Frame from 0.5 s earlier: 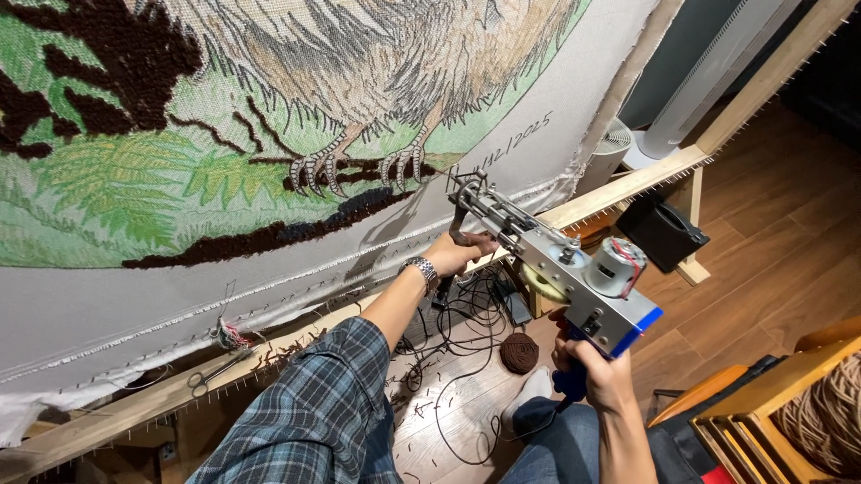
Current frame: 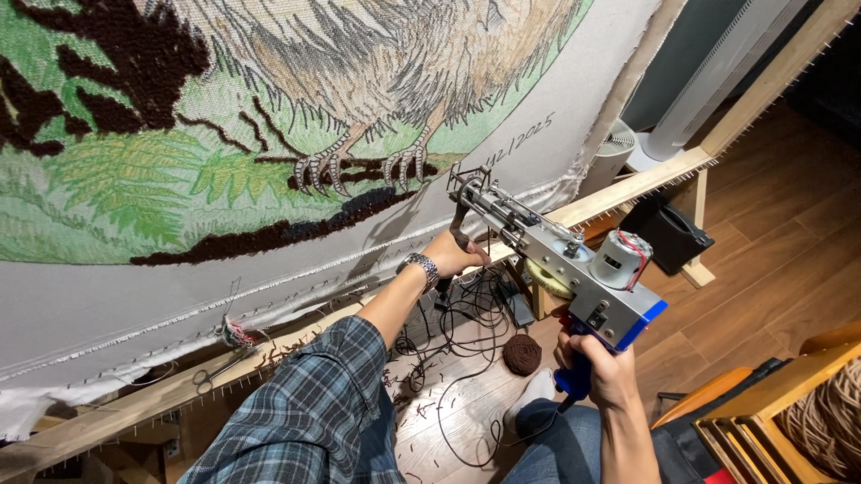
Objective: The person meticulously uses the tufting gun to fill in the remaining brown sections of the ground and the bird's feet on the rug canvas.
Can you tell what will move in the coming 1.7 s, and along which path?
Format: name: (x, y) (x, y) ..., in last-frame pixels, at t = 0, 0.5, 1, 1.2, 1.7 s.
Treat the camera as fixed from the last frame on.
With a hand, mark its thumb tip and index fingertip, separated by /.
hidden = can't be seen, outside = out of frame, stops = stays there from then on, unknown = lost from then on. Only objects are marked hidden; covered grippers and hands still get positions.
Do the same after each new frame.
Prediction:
silver and blue tufting gun: (570, 273) (555, 264) (527, 238) (519, 234) (528, 235)
left hand: (485, 260)/(473, 264) (481, 258)/(476, 257) (474, 239)/(467, 221) (465, 226)/(458, 210) (472, 218)/(459, 219)
right hand: (573, 339)/(573, 329) (557, 328)/(557, 324) (525, 296)/(531, 297) (516, 289)/(517, 305) (523, 291)/(527, 301)

